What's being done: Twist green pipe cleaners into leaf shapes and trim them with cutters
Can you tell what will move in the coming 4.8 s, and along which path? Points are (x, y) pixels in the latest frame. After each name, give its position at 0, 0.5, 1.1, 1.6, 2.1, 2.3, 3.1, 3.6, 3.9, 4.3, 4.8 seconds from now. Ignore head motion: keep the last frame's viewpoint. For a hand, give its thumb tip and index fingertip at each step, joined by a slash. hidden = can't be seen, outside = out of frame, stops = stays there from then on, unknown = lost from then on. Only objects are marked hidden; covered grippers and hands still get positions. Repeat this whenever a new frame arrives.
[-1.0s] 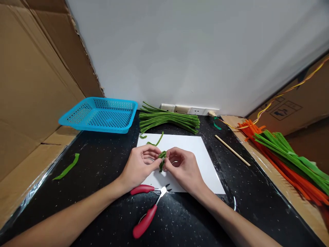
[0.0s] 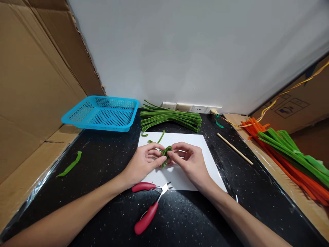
left hand: (168, 159)/(166, 151) (166, 160)/(164, 155) (167, 162)/(166, 154) (165, 158)/(165, 155) (167, 159)/(165, 153) (167, 159)/(164, 150) (165, 162)/(163, 154) (164, 162)/(166, 156) (168, 157)/(166, 154) (166, 161)/(162, 165) (167, 162)/(160, 164)
right hand: (165, 154)/(169, 152) (164, 154)/(166, 157) (162, 158)/(166, 160) (162, 157)/(164, 160) (164, 153)/(164, 160) (165, 154)/(167, 164) (164, 157)/(162, 159) (165, 154)/(165, 163) (165, 157)/(165, 156) (164, 157)/(169, 164) (166, 153)/(166, 161)

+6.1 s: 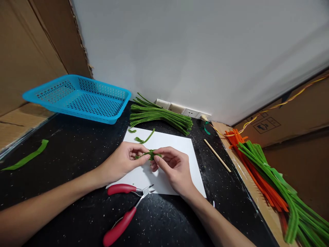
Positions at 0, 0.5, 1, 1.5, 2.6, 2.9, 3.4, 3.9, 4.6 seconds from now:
green pipe cleaner leaf: (151, 154) (148, 155) (156, 148) (155, 149) (147, 141) (153, 161) (155, 164) (159, 152) (157, 158)
left hand: (153, 157)/(154, 160) (151, 159)/(151, 160) (149, 147)/(148, 149) (151, 146)/(148, 149) (141, 133)/(138, 142) (149, 147)/(148, 156) (151, 161)/(149, 159) (154, 157)/(148, 153) (152, 163)/(147, 178)
right hand: (153, 157)/(153, 155) (151, 159)/(151, 155) (160, 151)/(162, 146) (158, 154)/(160, 149) (180, 139)/(177, 140) (173, 143)/(168, 144) (161, 164)/(157, 162) (160, 155)/(158, 157) (151, 156)/(147, 169)

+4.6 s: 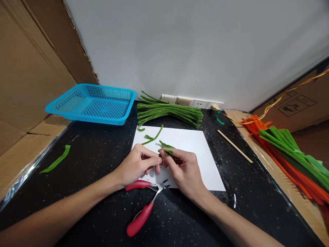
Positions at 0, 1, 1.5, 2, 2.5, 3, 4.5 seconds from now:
left hand: (163, 159)/(160, 174) (164, 159)/(157, 169) (166, 156)/(159, 162) (164, 157)/(158, 166) (166, 155)/(162, 163) (164, 157)/(164, 162) (161, 157)/(161, 151)
right hand: (161, 153)/(159, 165) (167, 146)/(163, 146) (163, 151)/(168, 163) (162, 152)/(166, 165) (163, 152)/(162, 152) (162, 153)/(160, 154) (176, 151)/(173, 153)

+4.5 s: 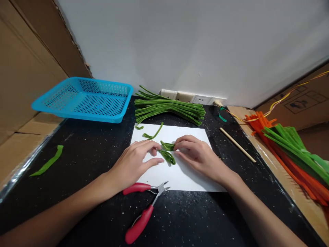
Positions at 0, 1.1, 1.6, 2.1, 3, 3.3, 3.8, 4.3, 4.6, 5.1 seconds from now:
short green pipe cleaner: (156, 133) (159, 130) (162, 122) (186, 154) (184, 156) (168, 151) (164, 156) (163, 157) (165, 157) (166, 155)
left hand: (162, 157)/(162, 151) (150, 133)/(149, 138) (158, 139)/(160, 144) (164, 157)/(164, 161) (167, 162)/(167, 157) (163, 152)/(163, 160) (165, 155)/(162, 136) (167, 162)/(169, 153) (166, 156)/(165, 156) (165, 154)/(163, 159)
right hand: (177, 151)/(175, 153) (179, 155)/(173, 159) (162, 178)/(152, 172) (171, 158)/(165, 158) (170, 160)/(171, 170) (175, 152)/(170, 149) (173, 161)/(168, 165) (172, 165)/(172, 174) (174, 160)/(169, 165) (170, 153)/(166, 155)

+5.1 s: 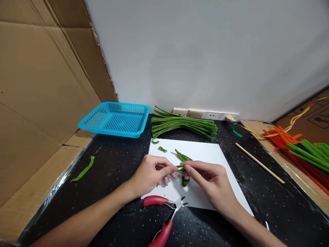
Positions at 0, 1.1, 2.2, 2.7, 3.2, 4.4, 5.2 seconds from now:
left hand: (180, 168)/(178, 173) (181, 167)/(184, 168) (179, 173)/(182, 182) (180, 172)/(181, 184) (180, 173)/(178, 188) (179, 173)/(172, 190) (179, 174)/(174, 190)
right hand: (185, 167)/(181, 169) (191, 163)/(191, 165) (191, 166)/(190, 166) (192, 166)/(193, 173) (191, 166)/(191, 174) (189, 172)/(194, 178) (187, 174)/(190, 181)

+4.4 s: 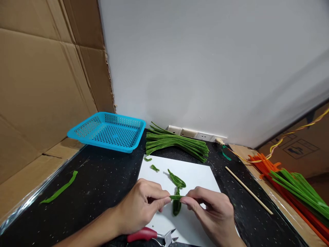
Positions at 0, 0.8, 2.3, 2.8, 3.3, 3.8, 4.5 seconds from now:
short green pipe cleaner: (175, 198) (174, 199) (158, 181) (158, 181) (154, 180) (153, 180) (160, 173)
red-handled cutters: (156, 239) (156, 239) outside outside outside outside (164, 210)
left hand: (170, 198)/(162, 219) (170, 199)/(164, 220) (167, 182)/(165, 179) (168, 183)/(164, 185) (167, 179)/(164, 180) (162, 172)/(162, 171) (163, 172)/(162, 180)
right hand: (181, 198)/(186, 205) (179, 201)/(182, 208) outside/(138, 241) outside/(132, 225) outside outside (167, 220)/(168, 221)

